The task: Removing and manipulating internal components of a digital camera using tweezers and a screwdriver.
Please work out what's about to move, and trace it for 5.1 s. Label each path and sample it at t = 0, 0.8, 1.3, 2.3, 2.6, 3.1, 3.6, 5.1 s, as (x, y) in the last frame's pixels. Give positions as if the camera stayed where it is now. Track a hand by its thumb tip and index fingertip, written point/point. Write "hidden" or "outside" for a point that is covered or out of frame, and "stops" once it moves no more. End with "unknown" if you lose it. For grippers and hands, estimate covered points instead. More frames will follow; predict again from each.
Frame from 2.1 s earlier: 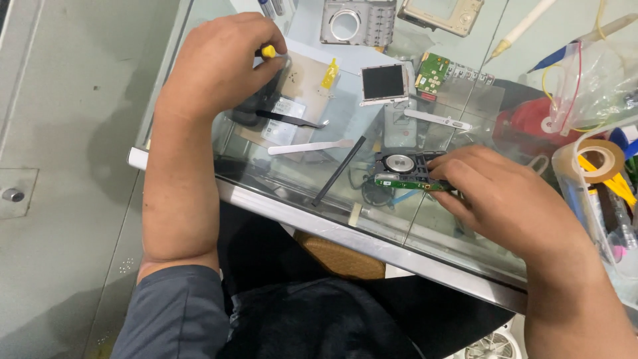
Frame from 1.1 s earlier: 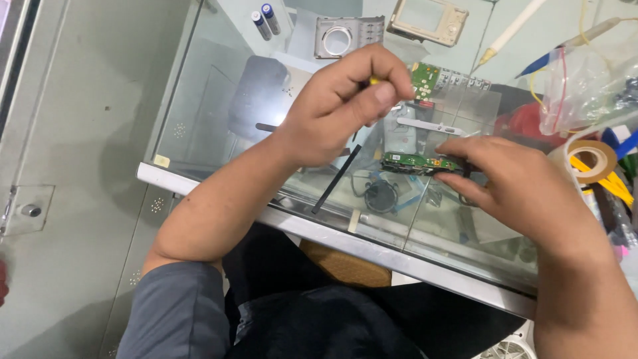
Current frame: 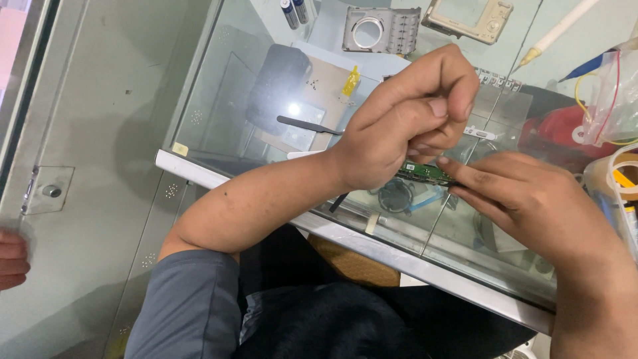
black screwdriver with yellow cap: hidden (413, 156) (415, 157) hidden hidden hidden (437, 162) hidden
black camera chassis with lens and green circuit strip: (435, 176) (439, 175) (438, 174) (448, 180) (440, 177) (444, 179) (439, 178) (438, 181)
left hand: (446, 105)/(455, 116) (424, 165)/(433, 139) (405, 167)/(425, 135) (401, 165)/(460, 173) (437, 173)/(463, 160) (435, 181)/(458, 181) (416, 161)/(444, 165) (427, 171)/(449, 168)

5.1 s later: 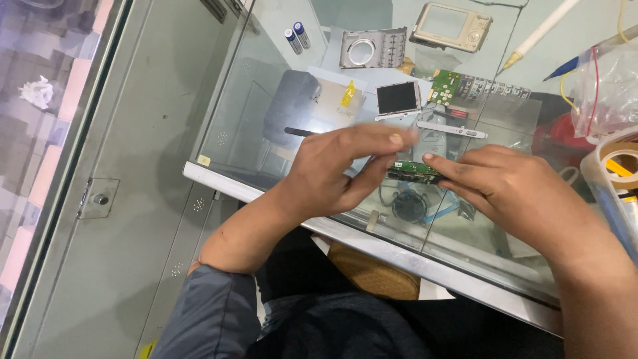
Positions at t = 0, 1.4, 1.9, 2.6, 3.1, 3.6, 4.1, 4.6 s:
left hand: (392, 153)/(401, 145) (406, 158)/(391, 138) (399, 157)/(403, 134) (405, 150)/(388, 136) (404, 152)/(382, 136) (407, 152)/(391, 132) (410, 165)/(393, 134) (409, 153)/(388, 136)

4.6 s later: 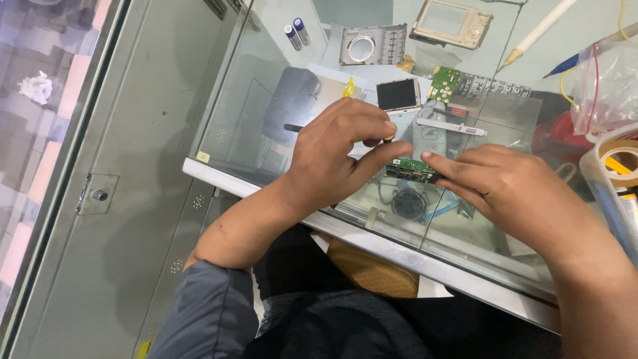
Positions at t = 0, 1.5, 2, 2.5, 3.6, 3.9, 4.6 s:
black screwdriver with yellow cap: (388, 143) hidden (349, 124) (298, 87) (370, 112) (374, 140) (366, 152)
black camera chassis with lens and green circuit strip: (422, 172) (425, 170) (422, 169) (427, 170) (433, 165) (463, 135) (453, 138)
left hand: (408, 148)/(387, 131) (372, 141)/(373, 157) (359, 115)/(361, 118) (293, 93)/(301, 97) (395, 113)/(391, 114) (413, 175)/(435, 103) (409, 123)/(415, 112)
right hand: (443, 190)/(423, 158) (447, 188)/(429, 157) (444, 189)/(429, 157) (444, 191)/(438, 154) (456, 175)/(452, 158) (498, 136)/(492, 135) (491, 141)/(485, 139)

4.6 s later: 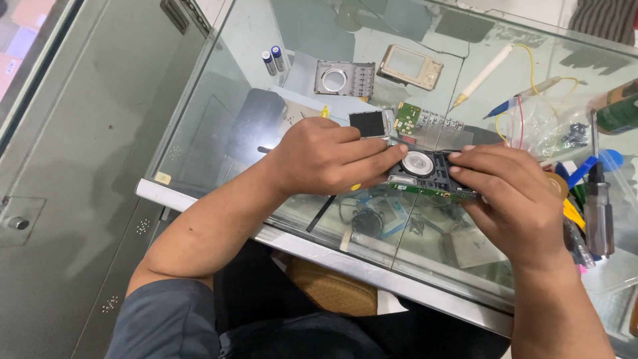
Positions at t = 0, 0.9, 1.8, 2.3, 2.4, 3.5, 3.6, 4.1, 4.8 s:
black screwdriver with yellow cap: (355, 183) (353, 181) (362, 170) (383, 191) (384, 191) (330, 156) (334, 217) (383, 232) (380, 230)
black camera chassis with lens and green circuit strip: (431, 173) (431, 179) (410, 185) (408, 192) (408, 194) (399, 188) stops
left hand: (394, 158)/(400, 149) (388, 170)/(395, 157) (383, 177)/(385, 161) (400, 193)/(393, 176) (400, 189)/(394, 178) (320, 138)/(348, 154) (365, 216)/(368, 204) (378, 229)/(401, 213) (375, 230)/(397, 211)
right hand: (460, 176)/(455, 174) (447, 187)/(448, 171) (417, 198)/(420, 188) (406, 204)/(425, 199) (407, 205)/(427, 201) (409, 208)/(411, 179) stops

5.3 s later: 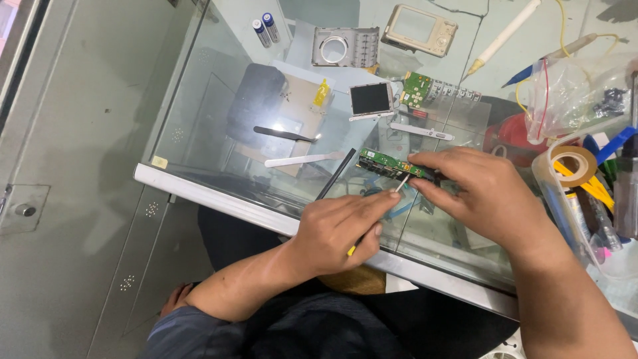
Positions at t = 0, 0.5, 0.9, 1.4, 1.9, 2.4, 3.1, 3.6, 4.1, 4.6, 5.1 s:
black screwdriver with yellow cap: (378, 214) (378, 214) (385, 207) (356, 212) (351, 166) (362, 170) (358, 168) (355, 165) (363, 229) (363, 218) (366, 211)
black camera chassis with lens and green circuit strip: (399, 167) (398, 167) (399, 167) (403, 174) (400, 193) (391, 198) (386, 202) (385, 201) (397, 172) (397, 171) (401, 168)
left hand: (375, 220)/(396, 198) (375, 216)/(395, 194) (379, 208)/(402, 192) (353, 248)/(374, 197) (367, 173)/(373, 176) (374, 175)/(382, 178) (369, 171)/(377, 175) (364, 166)/(372, 168) (367, 232)/(372, 222) (358, 225)/(374, 218) (363, 219)/(379, 211)
right hand: (414, 187)/(412, 161) (412, 188)/(411, 162) (416, 184)/(416, 161) (421, 175)/(416, 161) (421, 204)/(408, 189) (414, 206)/(402, 196) (408, 204)/(394, 190) (413, 200)/(398, 185) (422, 170)/(414, 153) stops

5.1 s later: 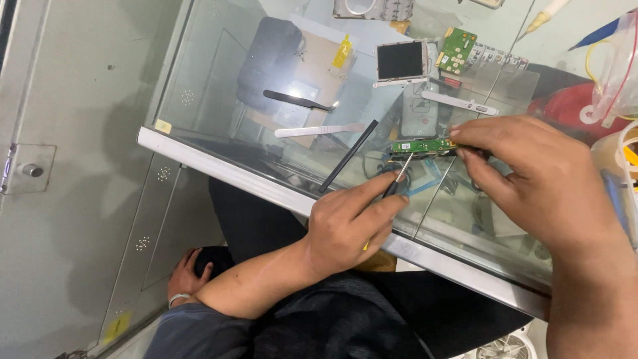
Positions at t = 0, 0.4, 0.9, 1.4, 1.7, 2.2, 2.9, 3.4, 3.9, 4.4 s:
black screwdriver with yellow cap: (388, 197) (385, 207) (362, 142) (381, 166) (380, 169) (373, 159) (391, 175) (399, 190) (371, 148) (367, 135)
black camera chassis with lens and green circuit strip: (434, 149) (435, 151) (420, 160) (418, 180) (419, 179) (426, 177) (424, 171) (431, 163) (438, 169) (437, 170)
left hand: (383, 205)/(403, 199) (393, 227)/(401, 210) (399, 174)/(396, 151) (411, 191)/(411, 177) (412, 194)/(411, 179) (407, 191)/(403, 169) (420, 203)/(413, 193) (411, 189)/(414, 200) (401, 174)/(399, 158) (402, 168)/(394, 134)
right hand: (465, 152)/(456, 137) (467, 156)/(460, 144) (466, 166)/(464, 152) (438, 192)/(440, 176) (439, 189)/(441, 174) (426, 206)/(433, 146) (446, 179)/(441, 162) (446, 172)/(458, 167) (439, 185)/(452, 156) (429, 197)/(439, 157)

